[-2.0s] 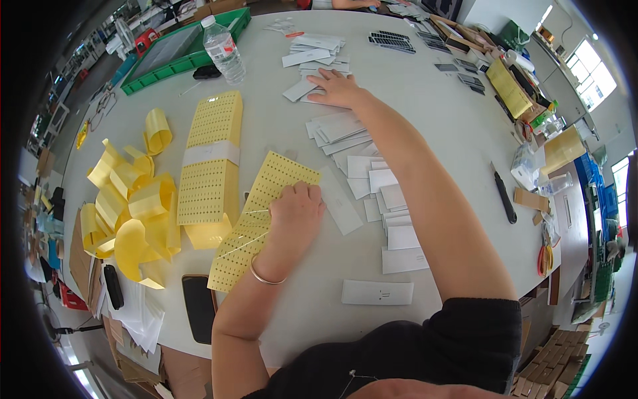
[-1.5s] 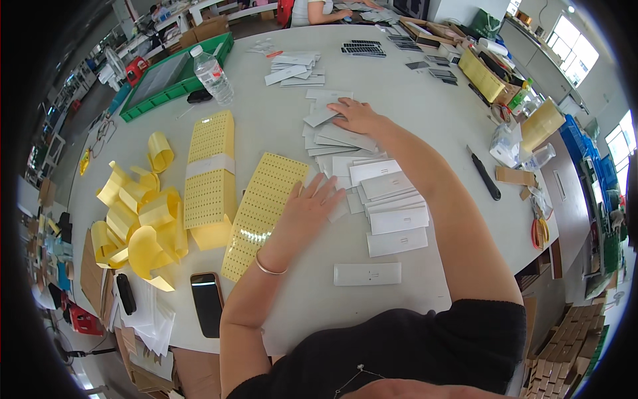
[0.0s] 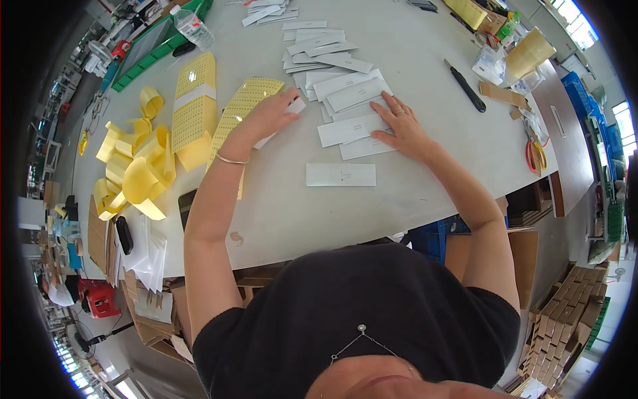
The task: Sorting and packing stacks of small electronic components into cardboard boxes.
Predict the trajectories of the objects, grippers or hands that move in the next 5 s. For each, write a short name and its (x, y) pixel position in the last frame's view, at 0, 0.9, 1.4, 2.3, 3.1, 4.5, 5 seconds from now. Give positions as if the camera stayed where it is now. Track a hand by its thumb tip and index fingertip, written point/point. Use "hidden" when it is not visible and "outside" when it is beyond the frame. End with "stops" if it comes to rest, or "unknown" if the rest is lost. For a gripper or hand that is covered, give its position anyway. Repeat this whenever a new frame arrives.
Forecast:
yellow sticker sheet: (239, 115) (239, 115) (239, 115) (239, 115) (244, 108) (332, 138) (342, 152)
white rectangular plate: (341, 175) (341, 175) (333, 173) (328, 172) stops
white rectangular plate: (283, 120) (318, 145) (342, 163) stops
white rectangular plate: (352, 130) (339, 134) stops
left hand: (297, 118)/(295, 100) (300, 135)/(299, 123) (284, 256)/(285, 234) (253, 259)/(240, 257) (226, 173)/(204, 152) (296, 124)/(273, 81) (310, 126)/(301, 90)
right hand: (374, 134)/(372, 105) (371, 133)/(367, 117) (360, 174)/(351, 160) (361, 169)/(355, 152) (359, 173)/(352, 155) (342, 100)/(333, 75) (358, 107)/(348, 80)

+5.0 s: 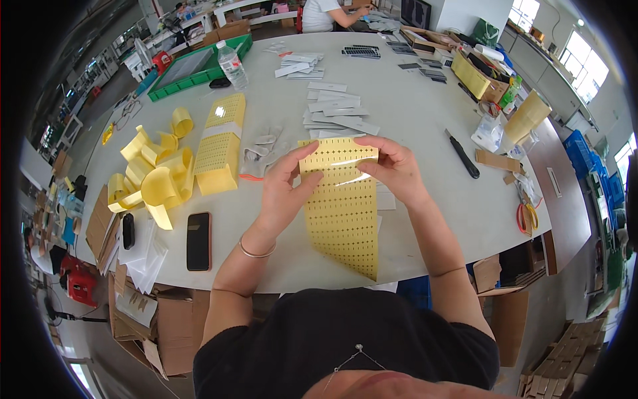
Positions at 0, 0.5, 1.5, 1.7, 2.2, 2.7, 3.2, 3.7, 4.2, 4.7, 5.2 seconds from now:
yellow sticker sheet: (342, 204) (341, 211) (341, 264) (347, 274) (350, 279) (350, 275) (351, 278) (351, 276) (349, 273) stops
white rectangular plate: (350, 176) (350, 176) (350, 176) (350, 176) (350, 176) (350, 176) (350, 176) (350, 176) (347, 176) (344, 219) (337, 219)
left hand: (318, 176)/(316, 145) (309, 173)/(311, 155) (341, 227)/(330, 227) (351, 243)/(346, 246) (350, 247)/(345, 253) (348, 245)/(341, 244) (345, 257)/(342, 252) (340, 251)/(339, 246) (349, 253)/(345, 250) (345, 245)/(343, 245) (343, 239)/(339, 243)
right hand: (359, 166)/(354, 142) (357, 170)/(354, 151) (354, 223)/(352, 223) (364, 237)/(360, 235) (367, 244)/(365, 238) (374, 224)/(375, 219) (378, 242)/(377, 241) (369, 187)/(369, 186) (359, 173)/(355, 159) (363, 229)/(356, 216) (360, 235)/(358, 233)

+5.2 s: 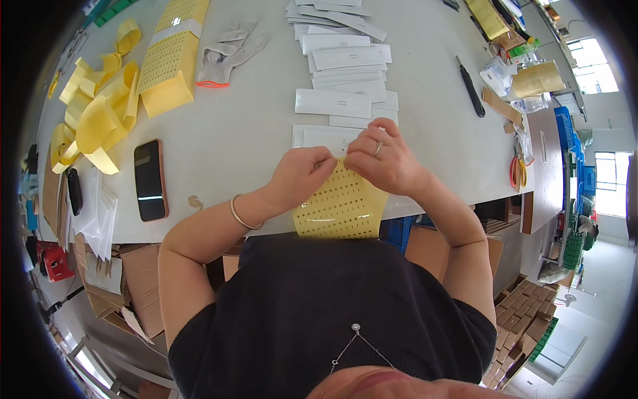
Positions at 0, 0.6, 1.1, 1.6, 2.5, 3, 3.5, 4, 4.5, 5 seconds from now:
yellow sticker sheet: (340, 203) (341, 204) (342, 207) (346, 203) (345, 207) (348, 204) (348, 206) (352, 206) (360, 199) (365, 204)
white rectangular plate: (333, 103) (333, 102) (336, 142) (336, 142) hidden hidden hidden hidden hidden hidden
white rectangular plate: hidden hidden (350, 95) (347, 96) (340, 147) (340, 147) (340, 147) (340, 147) hidden hidden
white rectangular plate: (357, 121) (357, 121) (357, 121) (357, 121) (357, 121) (357, 121) (360, 119) (355, 140) stops
left hand: (332, 163)/(326, 166) (334, 167)/(332, 169) (333, 167)/(329, 168) (334, 165)/(332, 167) (333, 167)/(326, 168) (335, 165)/(330, 169) (334, 169)/(330, 171) (341, 169)/(335, 169) (339, 157)/(333, 161) (349, 165)/(341, 167)
right hand: (355, 160)/(354, 158) (343, 111)/(341, 89) (354, 160)/(352, 156) (361, 97)/(363, 94) (351, 163)/(350, 158) (379, 118)/(381, 117) (380, 118)/(376, 109) (369, 157)/(365, 149) (367, 110)/(368, 109) (364, 110)/(362, 87)

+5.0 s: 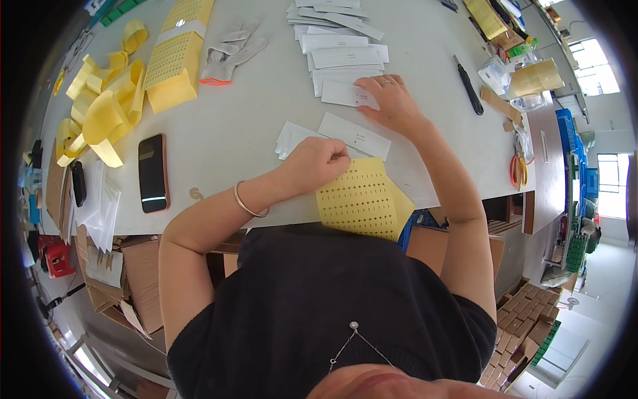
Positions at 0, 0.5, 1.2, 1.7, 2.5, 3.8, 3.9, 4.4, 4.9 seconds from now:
yellow sticker sheet: (362, 199) (364, 199) (371, 195) (369, 192) (373, 187) (377, 191) stops
white rectangular plate: (352, 95) (352, 131) (352, 131) hidden hidden hidden hidden hidden hidden
white rectangular plate: hidden (348, 84) (344, 79) (343, 128) (348, 129) hidden hidden hidden hidden
white rectangular plate: hidden hidden hidden (348, 82) (346, 81) (353, 131) (353, 131) (353, 131) hidden
white rectangular plate: hidden (360, 96) (360, 96) (360, 96) (360, 96) (360, 96) (362, 95) (366, 102) (343, 126)
right hand: (363, 108)/(360, 86) (367, 154)/(367, 151) (357, 88)/(356, 72) (365, 138)/(359, 129) (354, 81)/(356, 76) (378, 107)/(378, 105) (376, 94)/(376, 92) (375, 116)/(380, 96) (363, 149)/(362, 144)

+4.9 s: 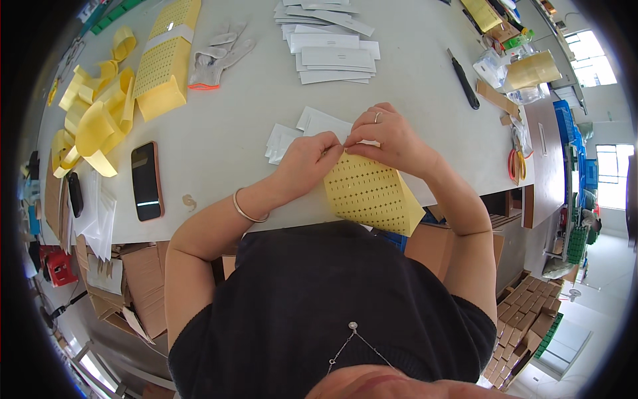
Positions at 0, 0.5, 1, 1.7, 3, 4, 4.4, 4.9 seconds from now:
yellow sticker sheet: (370, 194) (371, 162) (374, 165) (373, 166) (374, 156) (376, 164) (376, 152) (375, 171)
white rectangular plate: (337, 58) (333, 55) (335, 64) (338, 104) (338, 104) hidden hidden hidden
white rectangular plate: hidden hidden hidden (345, 66) (340, 64) (326, 84) stops
left hand: (338, 149)/(334, 153) (339, 118)/(331, 127) (341, 126)/(338, 131) (340, 122)/(336, 127) (336, 114)/(333, 121) (336, 119)/(331, 127) (332, 113)/(329, 120) (342, 127)/(334, 137)
right hand: (355, 149)/(353, 144) (352, 59)/(352, 59) (346, 74)/(341, 49) (355, 120)/(356, 115) (355, 65)/(357, 65) (349, 119)/(347, 114) (344, 73)/(347, 72) (349, 91)/(347, 67)

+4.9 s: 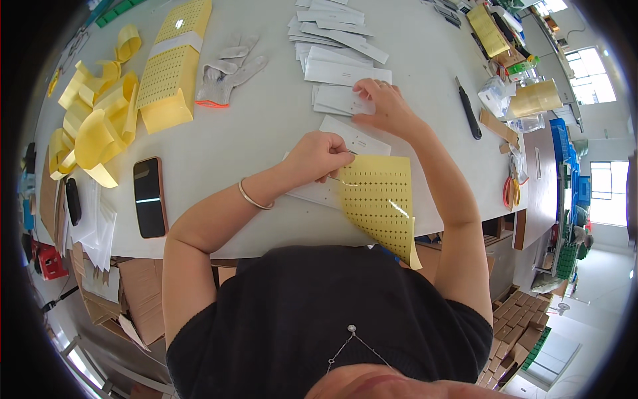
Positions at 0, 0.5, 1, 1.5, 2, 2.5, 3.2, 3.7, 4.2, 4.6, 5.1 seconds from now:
yellow sticker sheet: (380, 202) (382, 206) (392, 203) (387, 206) (388, 214) (397, 204) (392, 196) (390, 208) (388, 225) (389, 232) (389, 240)
white rectangular plate: (347, 100) (353, 142) (351, 143) (351, 143) hidden hidden hidden hidden hidden hidden hidden
white rectangular plate: hidden (346, 119) (346, 119) (346, 120) (348, 127) (350, 139) (350, 139) (350, 139) hidden hidden hidden
white rectangular plate: hidden (352, 97) (352, 97) (352, 97) (352, 97) (352, 97) (352, 97) (352, 100) (355, 140) (472, 160) (472, 160)
left hand: (352, 158)/(342, 166) (351, 162)/(345, 170) (347, 154)/(347, 163) (350, 164)/(349, 171) (355, 172)/(346, 179) (352, 145)/(347, 158) (350, 147)/(344, 160) (357, 160)/(349, 171) (359, 182)/(350, 188) (342, 197)/(337, 188) (352, 198)/(346, 203)
right hand: (358, 117)/(358, 92) (372, 150)/(365, 139) (360, 159)/(360, 154) (357, 118)/(359, 114) (361, 140)/(358, 115) (361, 153)/(361, 145) (365, 97)/(367, 96) (366, 113)/(369, 99) (372, 150)/(376, 136) (487, 350)/(445, 350) (534, 346)/(526, 346)

